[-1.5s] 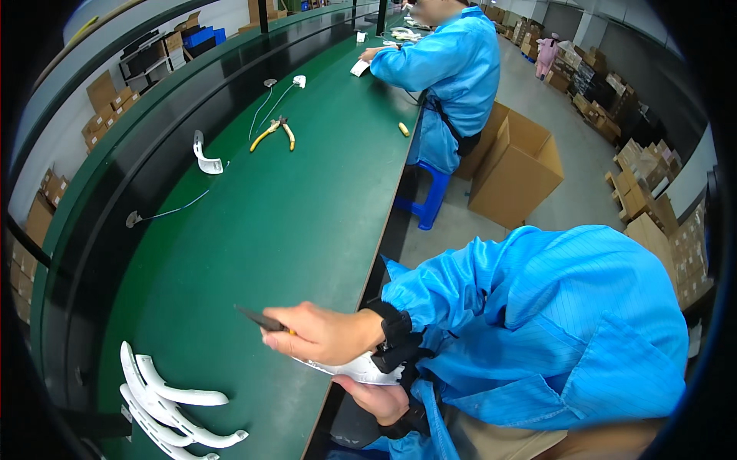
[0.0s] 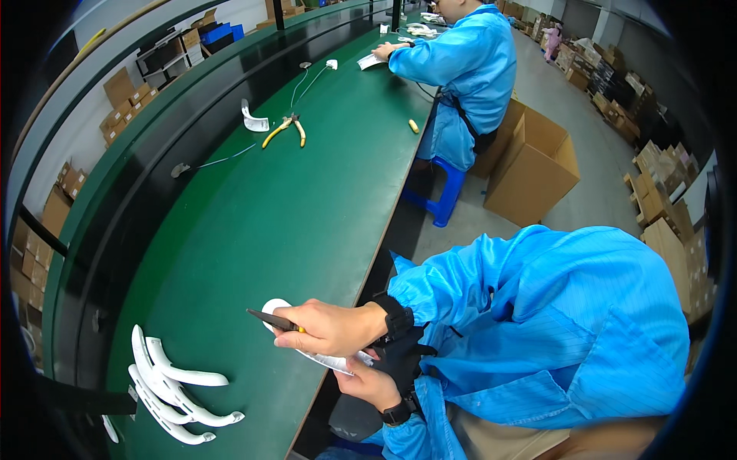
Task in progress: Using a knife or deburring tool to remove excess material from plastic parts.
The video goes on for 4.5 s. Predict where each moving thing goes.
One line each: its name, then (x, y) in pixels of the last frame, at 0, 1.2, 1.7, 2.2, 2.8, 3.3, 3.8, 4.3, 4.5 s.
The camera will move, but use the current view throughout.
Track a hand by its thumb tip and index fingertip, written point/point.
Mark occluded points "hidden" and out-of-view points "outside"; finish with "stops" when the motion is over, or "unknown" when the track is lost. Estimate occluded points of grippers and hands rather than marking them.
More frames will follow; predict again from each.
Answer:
yellow-handled pointed pliers tool: (280, 322) (276, 341) (272, 336) (306, 310) (269, 316) (273, 337) (266, 348) (280, 329) (280, 331)
curved white plastic shell: (325, 358) (282, 323) (295, 312) (294, 346) (338, 358) (329, 360) (289, 322) (295, 361) (285, 360)
left hand: (347, 355)/(349, 346) (344, 360)/(344, 348) (346, 357)/(356, 349) (320, 378)/(311, 366) (346, 374)/(344, 358) (354, 369)/(351, 353) (348, 371)/(352, 355) (350, 366)/(355, 353) (351, 361)/(351, 351)
right hand: (278, 343)/(285, 336) (275, 358)/(283, 352) (270, 359)/(280, 358) (307, 336)/(308, 328) (274, 324)/(273, 346) (282, 354)/(295, 356) (270, 370)/(282, 368) (281, 345)/(284, 342) (283, 349)/(282, 344)

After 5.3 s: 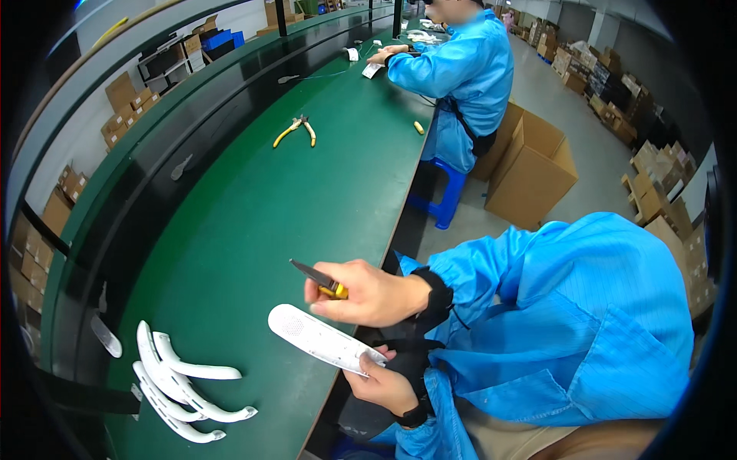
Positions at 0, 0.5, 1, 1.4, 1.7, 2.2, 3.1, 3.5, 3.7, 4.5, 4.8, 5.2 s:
yellow-handled pointed pliers tool: (324, 281) (339, 274) (335, 269) (278, 252) (211, 242) (218, 346) (286, 318) (270, 275) (269, 278) (284, 322) (285, 323) (287, 327)
curved white plastic shell: (322, 340) (361, 229) (368, 198) (280, 237) (266, 106) stops
curved white plastic shell: (190, 369) (190, 369) (190, 369) (190, 369) (190, 369) (186, 357) (349, 357) (350, 359) (350, 355) (374, 355) stops
left hand: (362, 354)/(355, 344) (380, 331)/(340, 308) (367, 314)/(333, 285) (291, 357)/(276, 343) (297, 373)/(296, 356) (294, 374)/(285, 364) (340, 389)/(362, 341) (348, 378)/(368, 341) (340, 371)/(370, 335) (334, 369)/(341, 338) stops
right hand: (319, 318)/(316, 304) (330, 284)/(313, 302) (328, 268)/(319, 292) (260, 265)/(278, 280) (208, 267)/(215, 267) (233, 354)/(215, 345) (300, 332)/(290, 328) (276, 284)/(270, 293) (280, 285)/(274, 293) (285, 335)/(298, 338) (286, 338)/(297, 337) (287, 343)/(299, 340)

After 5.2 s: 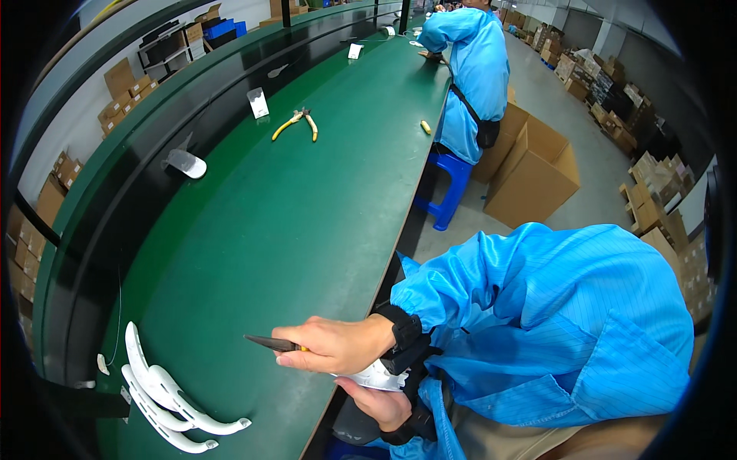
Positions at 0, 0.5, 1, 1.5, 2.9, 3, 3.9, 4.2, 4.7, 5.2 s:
yellow-handled pointed pliers tool: (282, 345) (272, 332) (278, 331) (267, 327) (277, 341) (281, 346) (285, 331) (321, 320) (290, 356) (291, 364)
curved white plastic shell: (371, 376) (361, 374) (344, 374) (344, 372) (318, 377) (319, 382) (314, 373) (315, 359) (295, 333) (292, 332)
left hand: (331, 384)/(334, 350) (330, 384)/(337, 350) (325, 385)/(327, 350) (360, 381)/(353, 357) (347, 368)/(353, 357) (347, 369)/(349, 355) (347, 367)/(351, 359) (348, 366)/(351, 358) stops
right hand: (282, 363)/(294, 357) (272, 354)/(284, 351) (277, 348)/(289, 344) (268, 345)/(282, 339) (275, 359)/(281, 354) (279, 364)/(280, 358) (278, 355)/(286, 355) (313, 344)/(315, 333) (287, 377)/(289, 367) (289, 386)/(290, 374)

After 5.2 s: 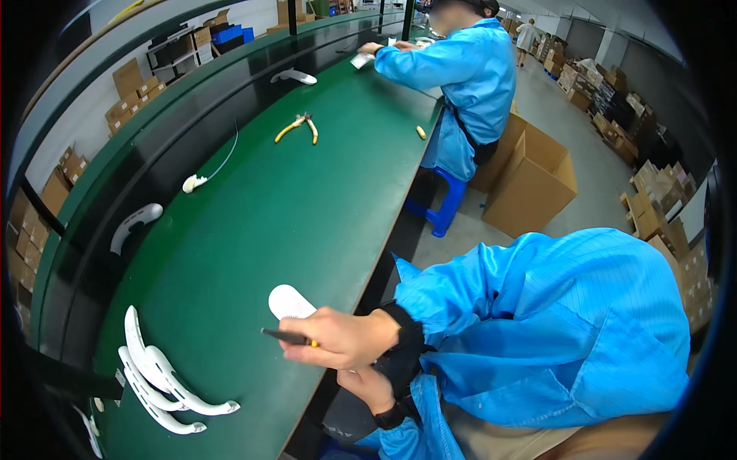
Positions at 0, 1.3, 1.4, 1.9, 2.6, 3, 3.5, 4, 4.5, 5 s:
yellow-handled pointed pliers tool: (295, 338) (331, 268) (330, 268) (269, 225) (239, 141) (230, 111) (290, 248) (284, 252) (274, 262) (272, 333)
curved white plastic shell: (297, 307) (356, 226) (354, 227) (262, 213) (231, 138) stops
curved white plastic shell: (131, 222) (131, 222) (131, 222) (131, 222) (192, 147) (201, 100) (316, 266) (320, 336) (332, 345) (339, 364)
left hand: (351, 350)/(355, 342) (418, 309)/(341, 268) (414, 308)/(337, 268) (276, 336)/(257, 322) (293, 329)/(282, 318) (288, 331)/(283, 322) (236, 368)/(243, 343) (324, 367)/(326, 347) (347, 368)/(363, 359) (349, 365)/(352, 355)
right hand: (291, 360)/(292, 350) (328, 277)/(312, 291) (327, 278)/(312, 293) (239, 210)/(252, 236) (219, 153)/(218, 145) (229, 127)/(231, 123) (302, 261)/(294, 247) (280, 275)/(268, 266) (279, 274)/(279, 286) (267, 349)/(280, 351)

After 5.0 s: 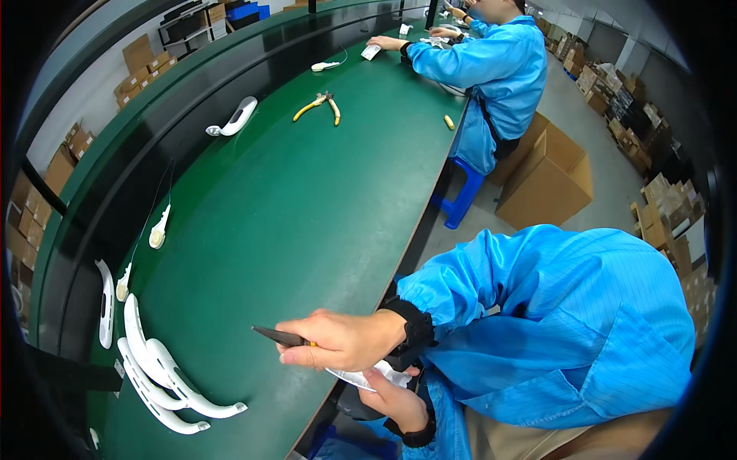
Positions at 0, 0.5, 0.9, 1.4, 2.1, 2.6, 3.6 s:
yellow-handled pointed pliers tool: (288, 338) (282, 353) (267, 309) (286, 347) (272, 333) (286, 351) (283, 334)
curved white plastic shell: (362, 375) (361, 393) (346, 392) (334, 394) (310, 386) (283, 344) (319, 397)
left hand: (365, 367)/(366, 355) (365, 373)/(364, 355) (378, 373)/(356, 357) (377, 374)/(351, 361) (350, 369)/(345, 360) stops
right hand: (284, 358)/(295, 357) (279, 374)/(287, 364) (258, 331)/(278, 338) (279, 367)/(288, 357) (265, 350)/(279, 349) (283, 372)/(288, 363) (275, 357)/(288, 356)

